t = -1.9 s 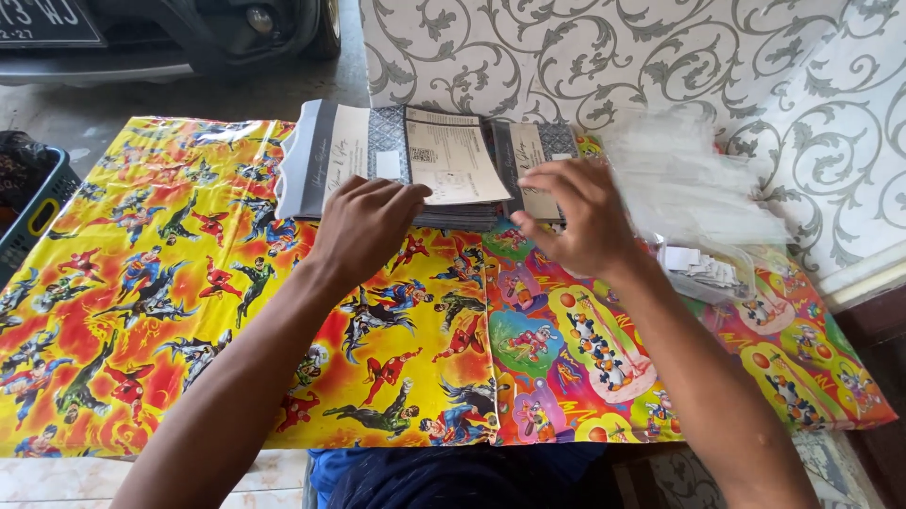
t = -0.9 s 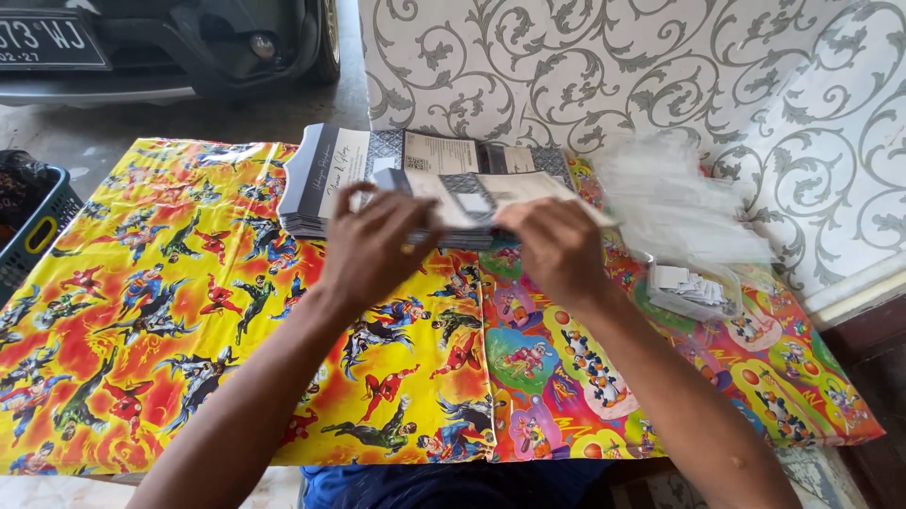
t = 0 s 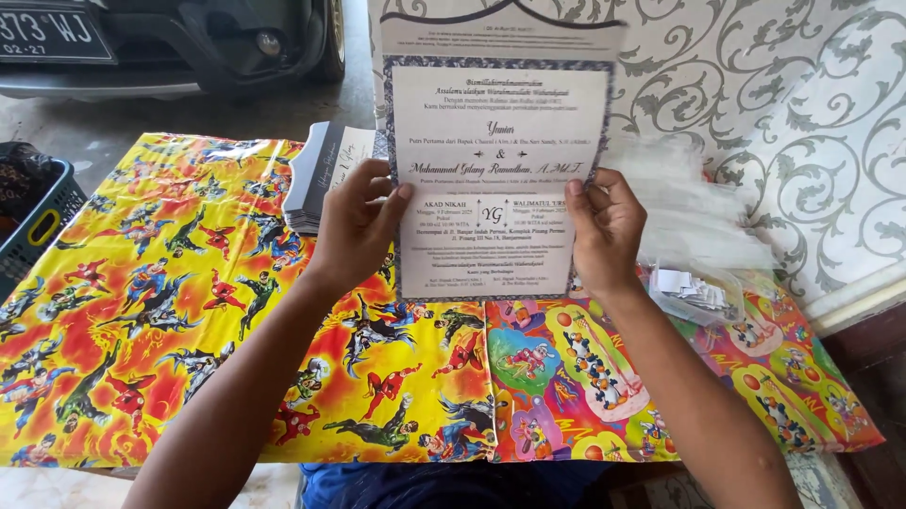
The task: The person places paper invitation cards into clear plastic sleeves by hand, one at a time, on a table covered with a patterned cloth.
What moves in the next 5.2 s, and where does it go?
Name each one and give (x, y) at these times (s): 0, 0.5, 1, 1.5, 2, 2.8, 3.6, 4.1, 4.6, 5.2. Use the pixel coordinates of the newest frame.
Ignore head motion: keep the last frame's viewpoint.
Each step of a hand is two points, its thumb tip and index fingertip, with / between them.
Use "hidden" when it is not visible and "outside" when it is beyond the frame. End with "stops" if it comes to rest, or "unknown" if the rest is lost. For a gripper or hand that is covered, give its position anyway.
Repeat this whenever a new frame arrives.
grey and cream invitation card: (493, 173) (471, 184) (464, 187) (456, 217) (454, 232) (461, 209) (466, 285) stops
left hand: (414, 186)/(414, 177) (403, 184)/(410, 177) (388, 184)/(400, 172) (386, 220)/(385, 216) (366, 265)/(366, 252) (393, 241)/(385, 252) (410, 250)/(420, 237) (429, 304)/(431, 242) (423, 313)/(424, 245) (422, 315)/(425, 241)
right hand: (575, 185)/(574, 176) (560, 203)/(573, 177) (545, 214)/(537, 198) (533, 236)/(525, 222) (535, 241)/(521, 234) (525, 252)/(535, 202) (524, 269)/(528, 230) (521, 275)/(530, 243) (546, 339)/(549, 309) (561, 331)/(561, 306)

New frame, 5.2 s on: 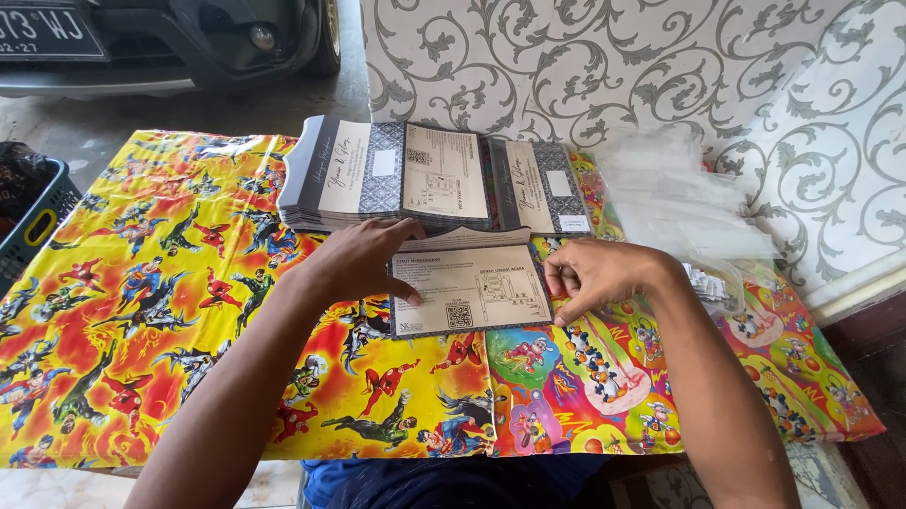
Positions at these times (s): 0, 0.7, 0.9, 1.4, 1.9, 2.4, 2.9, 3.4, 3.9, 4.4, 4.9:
right hand: (560, 323)/(560, 299) (482, 326)/(516, 312) (443, 330)/(492, 313) (401, 334)/(453, 324) (386, 338)/(444, 326) (424, 330)/(475, 321) (543, 328)/(555, 309) (557, 322)/(568, 298) (557, 321)/(569, 300) (527, 323)/(543, 308) (438, 327)/(488, 330)

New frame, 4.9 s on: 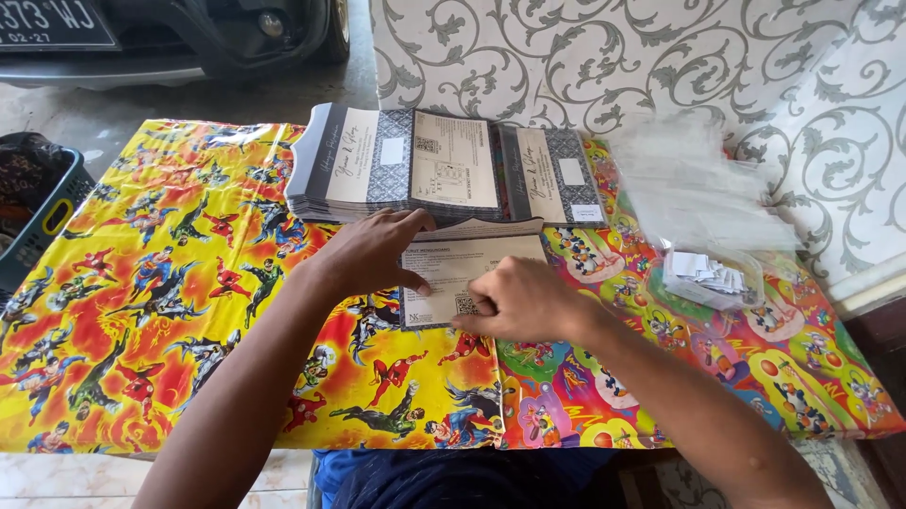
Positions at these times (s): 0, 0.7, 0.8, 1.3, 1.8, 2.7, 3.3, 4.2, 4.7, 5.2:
right hand: (446, 318)/(497, 321) (388, 325)/(450, 320) (383, 328)/(451, 326) (417, 324)/(464, 321) (485, 318)/(516, 304) (567, 315)/(573, 286) (550, 319)/(565, 287) (432, 324)/(482, 319) (408, 324)/(469, 326) (411, 326)/(467, 327)

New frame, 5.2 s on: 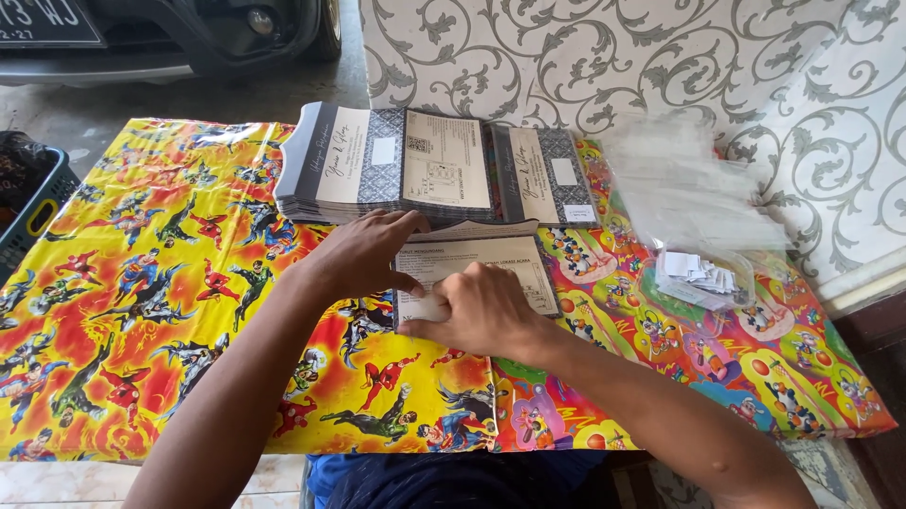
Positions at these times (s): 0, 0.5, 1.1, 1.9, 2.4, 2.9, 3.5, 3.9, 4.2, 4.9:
grey and cream invitation card: (470, 274) (468, 277) (468, 287) (469, 310) (474, 311) (486, 310) stops
left hand: (425, 297)/(425, 230) (423, 299)/(424, 231) (423, 305)/(432, 242) (420, 304)/(431, 267) (414, 314)/(418, 274) (413, 321)/(415, 283) stops
right hand: (403, 328)/(460, 329) (533, 314)/(565, 297) (570, 243)/(583, 241) (543, 285)/(546, 282) (555, 277)/(559, 276) (565, 272)/(568, 274) (546, 272)/(549, 270) (483, 262)/(501, 259) (449, 262)/(469, 255) (433, 256)/(447, 252)

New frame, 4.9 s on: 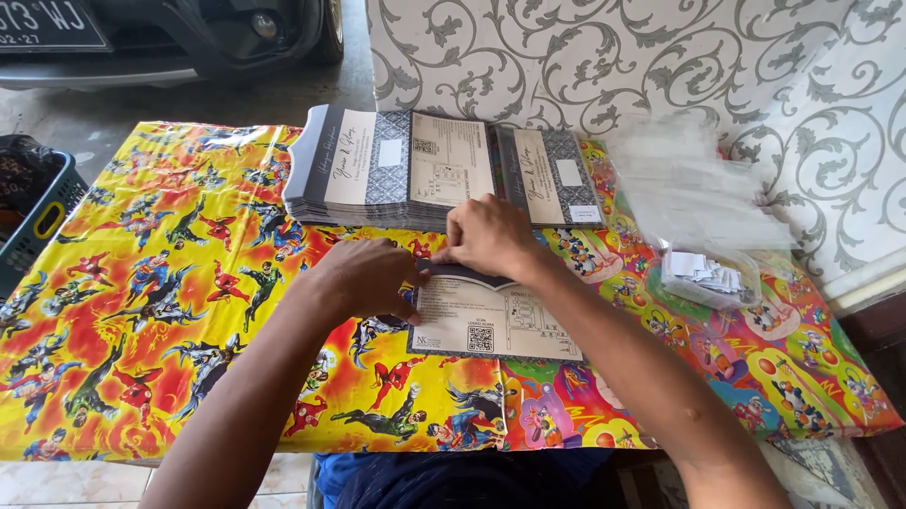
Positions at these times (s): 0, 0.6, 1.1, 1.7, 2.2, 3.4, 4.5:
left hand: (422, 325)/(422, 290) (423, 323)/(425, 288) (422, 322)/(426, 287) (420, 321)/(426, 287) (421, 323)/(427, 289) (423, 324)/(428, 288) (436, 275)/(443, 259)
right hand: (440, 257)/(454, 253) (573, 275)/(599, 268) (575, 271)/(595, 262) (554, 269)/(572, 265) (465, 264)/(493, 261) (480, 265)/(515, 259) (537, 287)/(544, 266)

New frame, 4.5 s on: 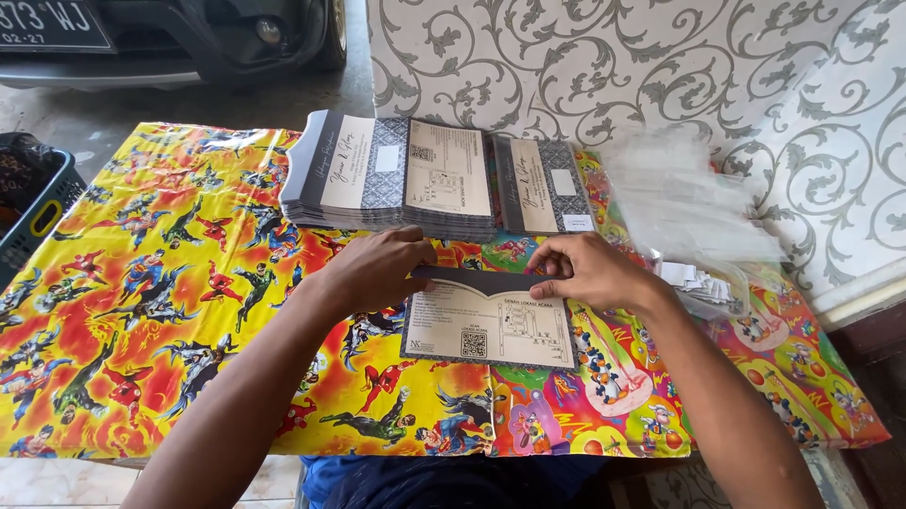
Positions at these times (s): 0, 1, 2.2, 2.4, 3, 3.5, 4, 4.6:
grey and cream invitation card: (487, 315) (480, 267) (473, 291) stops
left hand: (428, 280)/(436, 264) (454, 299)/(441, 277) (414, 311)/(418, 274) (414, 312)/(417, 274) (414, 313)/(418, 275) stops
right hand: (529, 294)/(536, 273) (531, 299)/(541, 297) (561, 330)/(566, 326) (552, 333)/(559, 330) (451, 335)/(482, 324) (395, 336)/(447, 329) (474, 329)/(513, 313) (570, 315)/(581, 287)

